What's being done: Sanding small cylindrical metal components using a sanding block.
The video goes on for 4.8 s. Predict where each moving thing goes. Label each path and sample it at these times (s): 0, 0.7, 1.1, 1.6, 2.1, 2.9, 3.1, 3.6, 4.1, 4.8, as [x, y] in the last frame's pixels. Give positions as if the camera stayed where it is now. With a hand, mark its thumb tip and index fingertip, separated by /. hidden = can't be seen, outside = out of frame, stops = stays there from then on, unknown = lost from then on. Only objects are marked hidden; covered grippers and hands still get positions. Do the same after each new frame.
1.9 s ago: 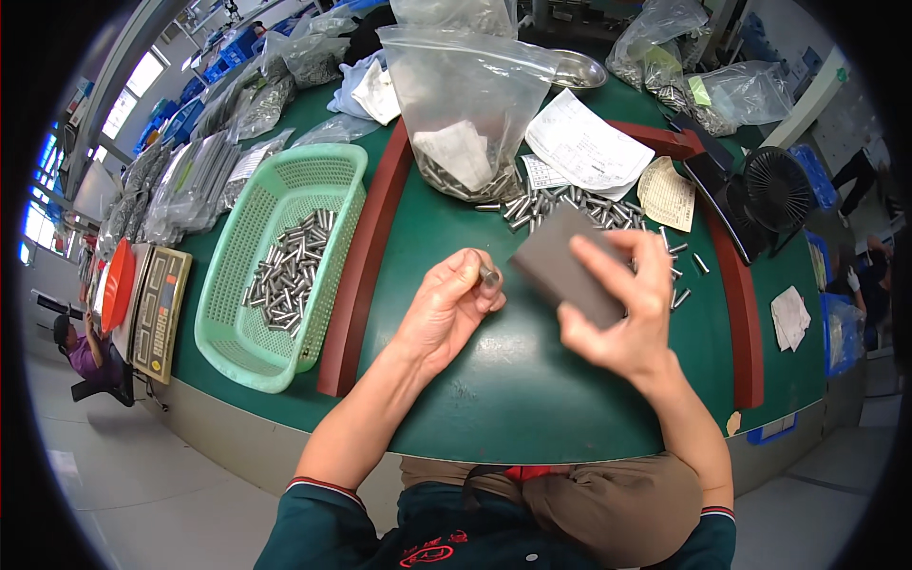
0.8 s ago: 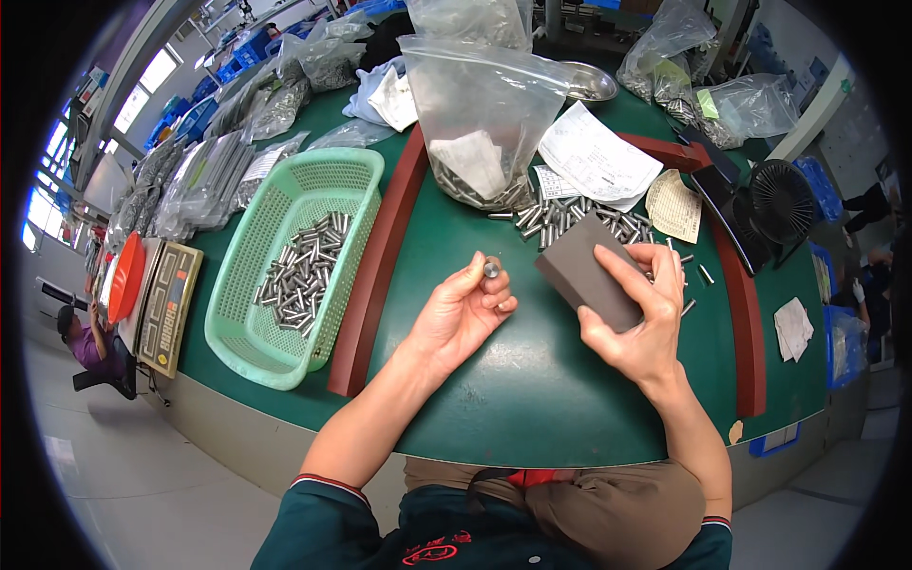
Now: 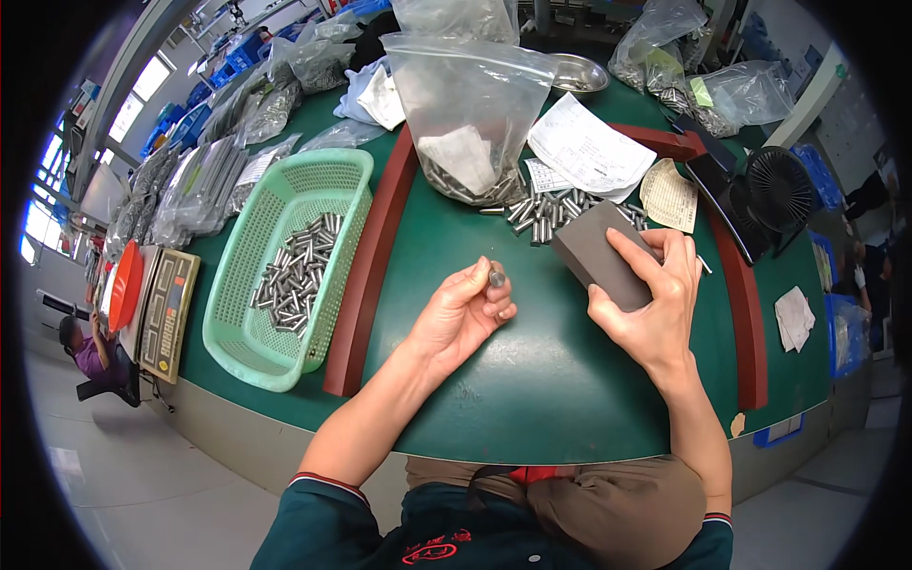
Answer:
dark gray sanding block: [608, 258] [611, 258] [543, 317] [635, 243] [634, 242] [640, 241] [637, 241] [636, 242] [617, 250] [589, 276]
small metal pin: [496, 275] [490, 270] [501, 277] [517, 287] [517, 282] [518, 280] [517, 280] [519, 279] [521, 278] [527, 295]
left hand: [480, 253]/[485, 283] [476, 252]/[478, 275] [491, 244]/[500, 268] [494, 263]/[505, 281] [517, 296]/[518, 263] [514, 287]/[528, 258] [513, 287]/[526, 258] [516, 290]/[527, 260] [514, 285]/[527, 260] [522, 290]/[546, 285]
right hand: [598, 293]/[612, 238] [599, 294]/[612, 238] [552, 364]/[536, 303] [620, 281]/[640, 221] [621, 277]/[641, 219] [627, 274]/[646, 217] [626, 275]/[643, 218] [625, 275]/[644, 218] [612, 291]/[621, 227] [589, 322]/[582, 253]

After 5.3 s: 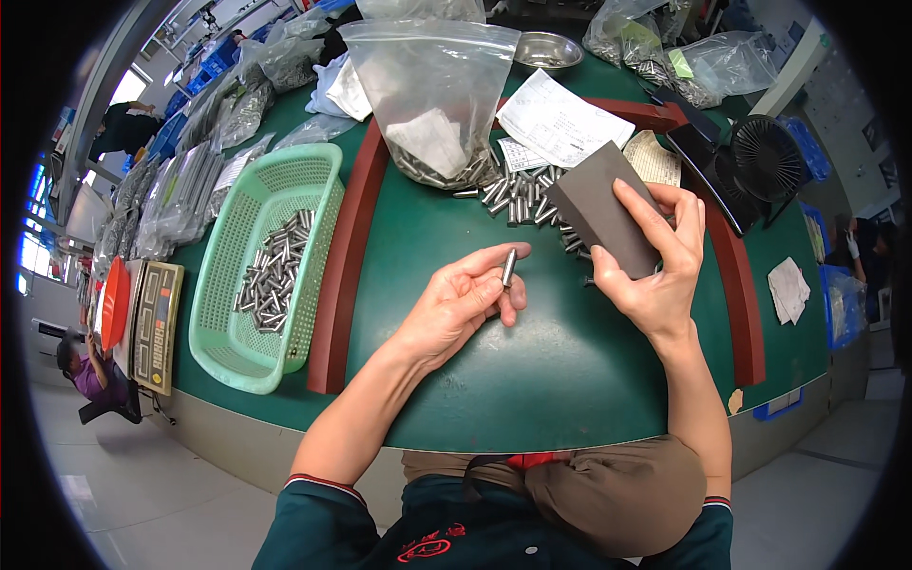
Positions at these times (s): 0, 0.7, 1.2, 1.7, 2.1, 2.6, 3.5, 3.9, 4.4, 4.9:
dark gray sanding block: [607, 211] [615, 209] [620, 206] [673, 182] [708, 172] [709, 172] [701, 169] [674, 184] [638, 198] [636, 198]
small metal pin: [509, 268] [497, 264] [494, 270] [373, 256] hidden hidden hidden hidden hidden hidden
small metal pin: [590, 281] [590, 281] [590, 281] [590, 281] [590, 281] [590, 281] [587, 281] [512, 251] [489, 244] [496, 254]
left hand: [504, 275]/[522, 248] [479, 258]/[518, 246] [476, 269]/[514, 251] [357, 264]/[367, 208] [251, 277]/[239, 240] [537, 289]/[544, 272] [563, 288]/[563, 274] [486, 254]/[491, 245] [463, 249]/[480, 245] [470, 255]/[488, 252]
right hand: [597, 255]/[611, 187] [604, 251]/[619, 182] [608, 247]/[624, 179] [654, 209]/[682, 164] [685, 190]/[717, 156] [686, 188]/[719, 158] [678, 188]/[712, 154] [655, 209]/[682, 166] [623, 232]/[642, 175] [626, 231]/[639, 175]

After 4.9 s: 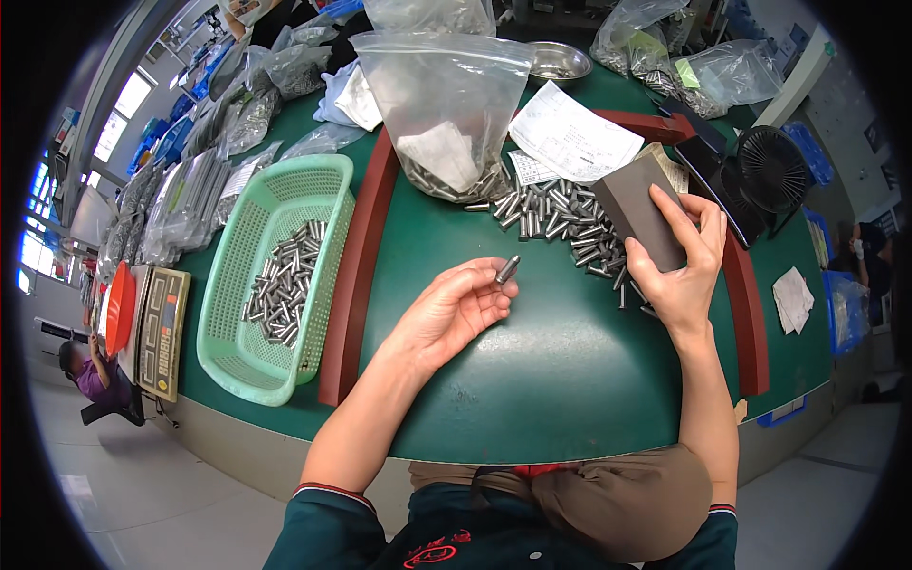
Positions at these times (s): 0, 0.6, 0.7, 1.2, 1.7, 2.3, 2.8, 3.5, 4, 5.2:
dark gray sanding block: [646, 214] [645, 214] [646, 213] [646, 213] [647, 213] [632, 221] [576, 262] [620, 229] [617, 232] [745, 187]
small metal pin: [507, 269] [500, 274] [500, 274] [501, 276] [509, 290] [508, 285] [513, 285] [503, 269] [506, 276] hidden
left hand: [482, 269]/[500, 266] [486, 275]/[505, 273] [487, 276]/[505, 274] [493, 272]/[511, 270] [500, 273]/[520, 264] [497, 281]/[511, 268] [495, 280]/[506, 281] [508, 284]/[498, 248] [503, 283]/[502, 269] [326, 276]/[308, 245]

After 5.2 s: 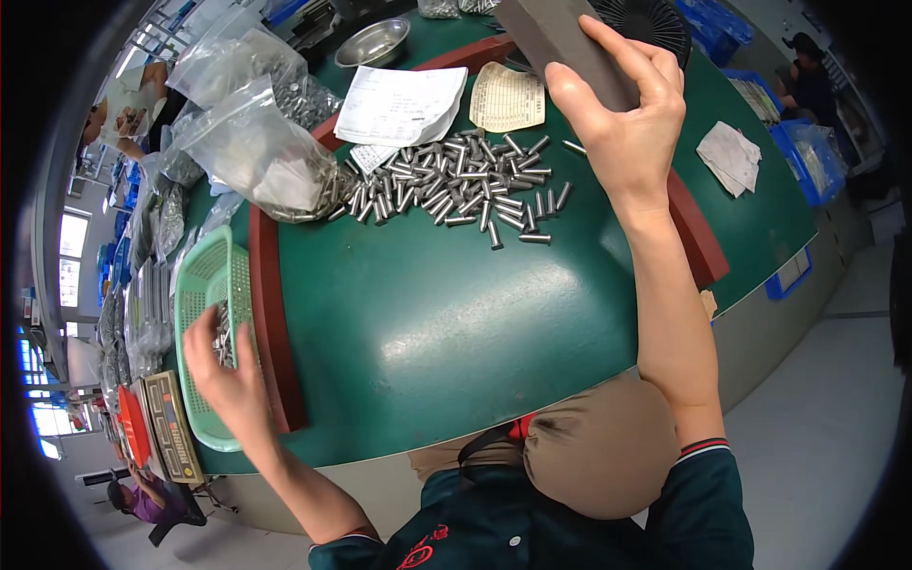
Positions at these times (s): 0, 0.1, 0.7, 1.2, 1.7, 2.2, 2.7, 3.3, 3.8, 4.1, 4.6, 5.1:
dark gray sanding block: [567, 48] [572, 53] [547, 54] [431, 179] [415, 237] [416, 248] [412, 247] [426, 217] [419, 226] [403, 287] [406, 264] [430, 205]
small metal pin: [493, 235] [493, 235] [493, 235] [376, 264] [348, 271] [343, 274] [351, 282] [360, 281] [354, 277] [346, 275] [349, 280] [364, 280]
left hand: [235, 329]/[211, 312] [351, 293]/[338, 282] [493, 248]/[464, 245] [374, 275]/[368, 260] [358, 275]/[360, 260] [362, 278]/[359, 263] [364, 282]/[362, 269] stops
right hand: [551, 72]/[576, 25] [552, 76]/[577, 28] [530, 84]/[556, 29] [450, 223]/[422, 154] [451, 278]/[390, 229] [455, 289]/[390, 241] [450, 297]/[385, 251] [459, 273]/[407, 213] [455, 280]/[395, 223] [445, 309]/[379, 268] [449, 314]/[383, 266] [453, 252]/[411, 193]

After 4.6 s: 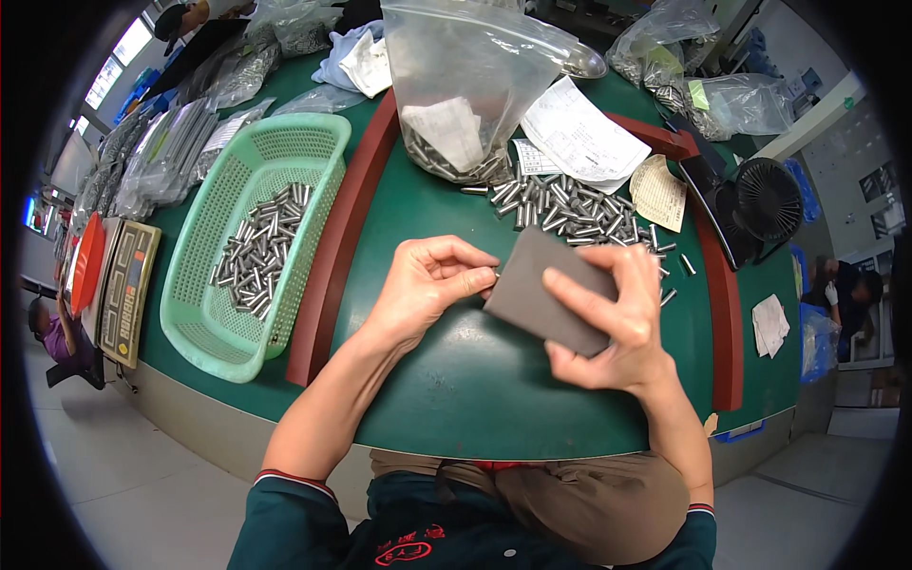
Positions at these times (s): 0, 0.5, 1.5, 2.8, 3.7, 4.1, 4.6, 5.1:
dark gray sanding block: [553, 292] [595, 255] [559, 286] hidden [618, 240] stops
small metal pin: [496, 275] [507, 284] [493, 272] [484, 260] [470, 242] [476, 239] [472, 252] [464, 250]
left hand: [485, 272]/[488, 262] [486, 276]/[492, 265] [482, 274]/[488, 259] [465, 252]/[480, 245] [450, 240]/[468, 243] [455, 237]/[473, 242] [452, 242]/[461, 248] [437, 229]/[455, 251]
right hand: [557, 352]/[541, 284] [584, 302]/[593, 236] [560, 335]/[554, 266] unknown

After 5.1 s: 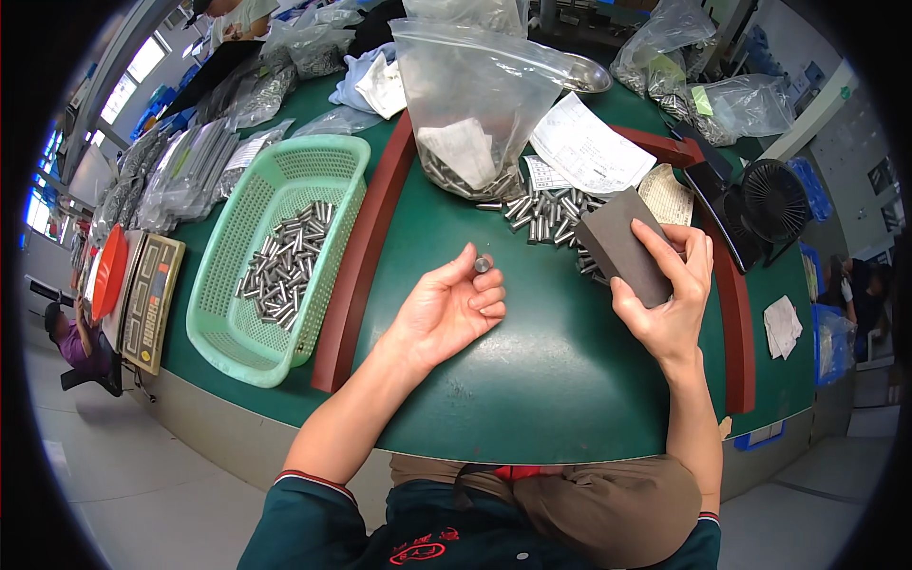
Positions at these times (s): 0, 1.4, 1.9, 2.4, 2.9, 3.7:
dark gray sanding block: [630, 248] hidden [712, 219] [741, 222] [731, 213] [681, 220]
small metal pin: [482, 264] [508, 286] hidden hidden hidden hidden
small metal pin: hidden hidden [649, 328] [649, 328] [643, 328] [520, 278]
left hand: [456, 244]/[473, 265] [515, 299]/[512, 283] [388, 284]/[386, 262] [525, 318]/[540, 301] [631, 331]/[644, 317] [521, 289]/[524, 259]

